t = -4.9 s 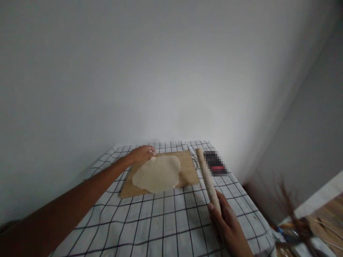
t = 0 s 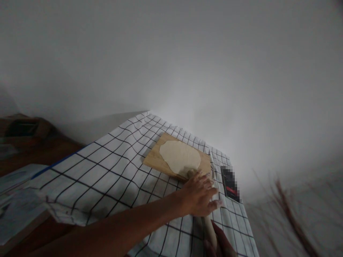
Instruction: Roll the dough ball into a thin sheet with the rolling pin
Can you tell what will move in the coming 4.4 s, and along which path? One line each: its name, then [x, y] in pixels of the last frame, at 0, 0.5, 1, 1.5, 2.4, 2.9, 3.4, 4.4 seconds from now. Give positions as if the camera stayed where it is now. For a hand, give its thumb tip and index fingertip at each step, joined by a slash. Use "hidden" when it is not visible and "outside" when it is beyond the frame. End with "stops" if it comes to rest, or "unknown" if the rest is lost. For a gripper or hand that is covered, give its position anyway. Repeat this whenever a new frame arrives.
wooden rolling pin: [204, 211] [206, 206] [199, 197] [201, 196] [200, 206] [208, 185] [196, 186] [197, 183]
left hand: [222, 206]/[219, 192] [228, 211]/[226, 198] [225, 199]/[222, 194] [241, 195]/[234, 194] [207, 206]/[210, 196] [205, 180]/[200, 184] [208, 177]/[213, 171] [220, 178]/[218, 173]

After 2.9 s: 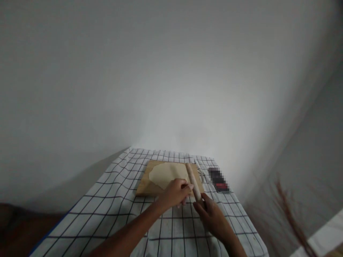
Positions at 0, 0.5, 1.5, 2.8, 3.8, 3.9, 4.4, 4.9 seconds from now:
wooden rolling pin: [196, 188] [189, 195] [189, 192] [190, 189] [188, 191] [190, 190] [195, 189] [192, 188]
left hand: [192, 186]/[191, 191] [196, 183]/[199, 175] [205, 179]/[205, 176] [211, 174]/[209, 176] [199, 176]/[197, 177] [202, 174]/[199, 176] [214, 175]/[209, 176] [208, 175]/[205, 176]
right hand: [195, 202]/[196, 203] [189, 200]/[190, 198] [193, 206]/[191, 191] [195, 204]/[194, 189] [195, 207]/[193, 192] [196, 207]/[194, 191] [197, 204]/[198, 188] [195, 206]/[196, 188]

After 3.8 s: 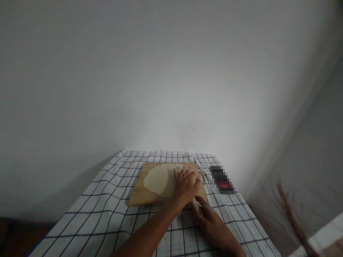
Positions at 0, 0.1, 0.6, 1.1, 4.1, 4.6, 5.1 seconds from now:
wooden rolling pin: [189, 196] [191, 195] [197, 193] [193, 192] [179, 202] [171, 213] [181, 194]
left hand: [201, 178]/[198, 178] [203, 176]/[201, 178] [216, 175]/[211, 177] [210, 175]/[207, 176] [188, 179]/[185, 173] [175, 191]/[174, 181] [194, 175]/[190, 169]
right hand: [198, 215]/[195, 197] [198, 215]/[196, 196] [200, 211]/[200, 191] [197, 213]/[198, 191] unknown

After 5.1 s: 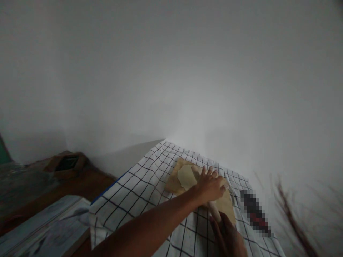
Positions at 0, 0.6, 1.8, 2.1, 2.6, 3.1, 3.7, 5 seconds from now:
wooden rolling pin: [209, 201] [195, 204] [187, 201] [198, 196] [207, 194] [194, 195] [210, 196] [210, 199]
left hand: [228, 189]/[223, 181] [203, 188]/[201, 176] [189, 189]/[190, 175] [203, 186]/[203, 176] [227, 189]/[224, 179] [196, 185]/[198, 176] [231, 186]/[229, 179] [227, 189]/[227, 185]

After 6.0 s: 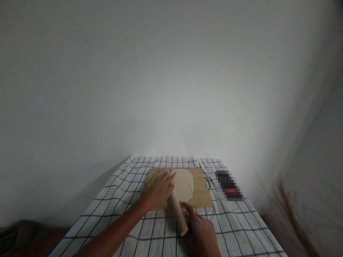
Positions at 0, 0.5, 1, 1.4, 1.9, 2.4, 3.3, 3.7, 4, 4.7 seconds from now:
wooden rolling pin: [174, 201] [169, 208] [193, 200] [195, 193] [193, 196] [193, 195] [178, 200] [164, 209] [162, 210] [184, 196]
left hand: [171, 186]/[176, 179] [169, 191]/[169, 180] [213, 180]/[209, 175] [214, 171]/[215, 170] [207, 176]/[209, 178] [210, 180]/[209, 179] [190, 180]/[192, 173] [158, 197]/[167, 185] [153, 201]/[161, 185] [199, 174]/[200, 172]
right hand: [189, 225]/[182, 205] [186, 220]/[179, 216] unknown

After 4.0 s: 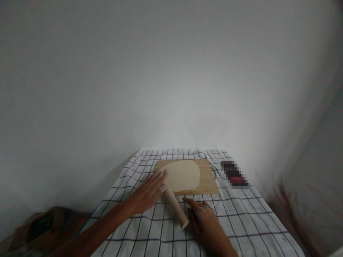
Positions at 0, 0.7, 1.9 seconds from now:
wooden rolling pin: [170, 196] [190, 184] [202, 185]
left hand: [162, 188]/[168, 174] [203, 164]/[204, 162] [223, 174]/[225, 171]
right hand: [192, 211]/[183, 200] [197, 200]/[196, 190] [200, 199]/[201, 187]

